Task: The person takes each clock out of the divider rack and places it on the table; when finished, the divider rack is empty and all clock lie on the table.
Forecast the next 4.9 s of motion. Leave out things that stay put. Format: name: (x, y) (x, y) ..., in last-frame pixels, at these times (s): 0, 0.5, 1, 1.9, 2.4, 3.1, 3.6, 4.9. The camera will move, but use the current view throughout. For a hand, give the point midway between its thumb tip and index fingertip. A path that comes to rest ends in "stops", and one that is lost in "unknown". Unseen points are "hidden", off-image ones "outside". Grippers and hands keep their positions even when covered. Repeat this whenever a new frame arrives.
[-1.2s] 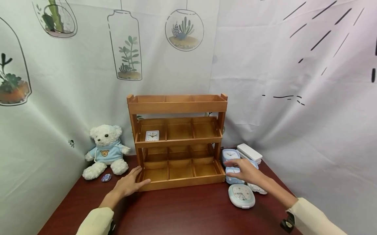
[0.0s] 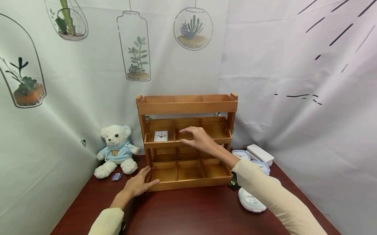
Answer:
small square lavender clock: (161, 136) (161, 136) (161, 136) (162, 135) (171, 133) (201, 147) (217, 168) (229, 190)
right hand: (177, 138) (163, 134) (157, 134) (159, 134) (169, 131) (200, 145) (216, 166) (228, 188)

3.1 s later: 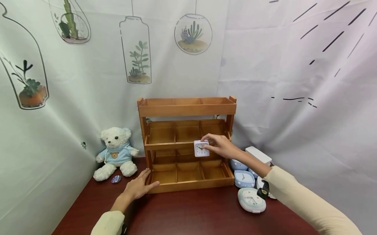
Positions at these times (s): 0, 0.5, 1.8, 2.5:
small square lavender clock: (201, 148) (217, 169) (228, 191) (229, 194)
right hand: (200, 146) (216, 168) (228, 189) (228, 192)

